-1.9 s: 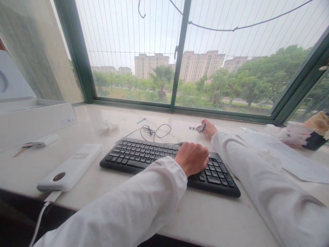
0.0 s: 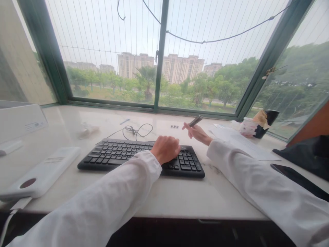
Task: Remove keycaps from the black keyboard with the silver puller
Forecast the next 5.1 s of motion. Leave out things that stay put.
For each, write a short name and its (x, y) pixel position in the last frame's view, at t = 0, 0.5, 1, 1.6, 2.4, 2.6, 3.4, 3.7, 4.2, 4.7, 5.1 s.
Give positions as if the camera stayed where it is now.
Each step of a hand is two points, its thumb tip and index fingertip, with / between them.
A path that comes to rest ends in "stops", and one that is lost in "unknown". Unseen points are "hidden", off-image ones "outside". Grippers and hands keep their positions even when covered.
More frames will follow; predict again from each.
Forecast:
silver keycap puller: (195, 121) (206, 126) (198, 132) (194, 132) (190, 132) (192, 132) (197, 129) (196, 130) (196, 131) (194, 131) (198, 131)
left hand: (180, 146)/(174, 147) (181, 145)/(177, 147) (184, 148)/(180, 149) (185, 148)/(181, 148) (184, 148)/(180, 149) (184, 149)/(180, 149) (187, 149)/(183, 150) (190, 151)/(190, 150) (187, 149)/(191, 151) stops
right hand: (184, 123)/(183, 131) (195, 132)/(195, 141) (189, 142)/(193, 147) (187, 143)/(194, 147) (188, 140)/(191, 146) (189, 140)/(192, 146) (192, 137)/(198, 144) (191, 138)/(195, 145) (191, 137)/(193, 144) (190, 138)/(191, 144) (191, 137)/(195, 145)

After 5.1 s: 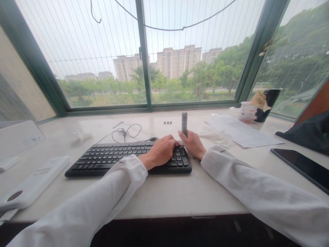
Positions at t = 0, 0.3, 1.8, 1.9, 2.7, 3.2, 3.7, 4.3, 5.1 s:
silver keycap puller: (185, 124) (183, 125) (179, 124) (179, 124) (179, 130) (177, 131) (178, 132) (181, 131) (182, 126)
right hand: (179, 131)/(184, 139) (178, 132)/(183, 139) (173, 131)/(178, 140) (174, 132)/(179, 142) (175, 139)/(176, 142) (174, 140)/(174, 140) (175, 140)/(176, 141) (175, 139)/(177, 141) (177, 134)/(182, 142)

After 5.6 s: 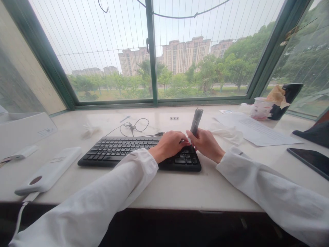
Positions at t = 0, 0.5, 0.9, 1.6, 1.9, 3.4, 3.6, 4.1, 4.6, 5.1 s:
silver keycap puller: (196, 123) (195, 126) (199, 123) (194, 132) (197, 129) (208, 112) (195, 120) (200, 124) stops
right hand: (188, 131)/(193, 141) (186, 134)/(189, 139) (189, 130)/(192, 139) (185, 140)/(189, 144) (186, 137)/(189, 141) (195, 121)/(197, 131) (189, 130)/(195, 140) (190, 138)/(196, 142) (190, 137)/(195, 142) (190, 135)/(195, 142)

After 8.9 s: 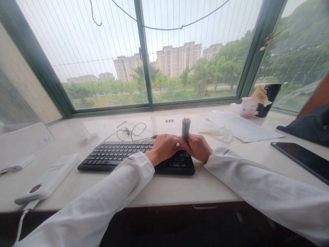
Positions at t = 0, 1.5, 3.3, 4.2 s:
silver keycap puller: (186, 130) (195, 133) (180, 117) (178, 114)
small black keycap: hidden (178, 135) (176, 120) (176, 120)
left hand: (184, 146)/(182, 146) (180, 138)/(177, 135) (170, 139)/(166, 143) (172, 139)/(166, 141)
right hand: (180, 139)/(182, 140) (181, 139)/(190, 128) (175, 121)/(180, 116) (172, 114)/(178, 112)

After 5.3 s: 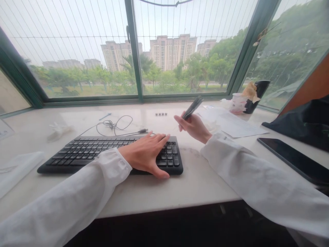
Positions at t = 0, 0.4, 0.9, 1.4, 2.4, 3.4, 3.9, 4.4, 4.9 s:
silver keycap puller: (191, 109) (180, 116) (179, 117) (178, 118) (179, 129) (182, 131) (183, 132) (185, 133) (179, 122)
left hand: (167, 177)/(172, 135) (170, 163)/(170, 133) (178, 156)/(175, 143) (163, 142)/(173, 142) (174, 146)/(174, 146) (179, 155)/(173, 148) (178, 153)/(173, 148) (179, 153)/(174, 148) (179, 151)/(175, 145)
right hand: (175, 116)/(182, 127) (172, 126)/(181, 132) (174, 130)/(180, 136) (174, 131)/(179, 138) (168, 135)/(177, 140) (170, 135)/(180, 143) (171, 136)/(179, 144) (172, 135)/(178, 142) (170, 129)/(176, 140)

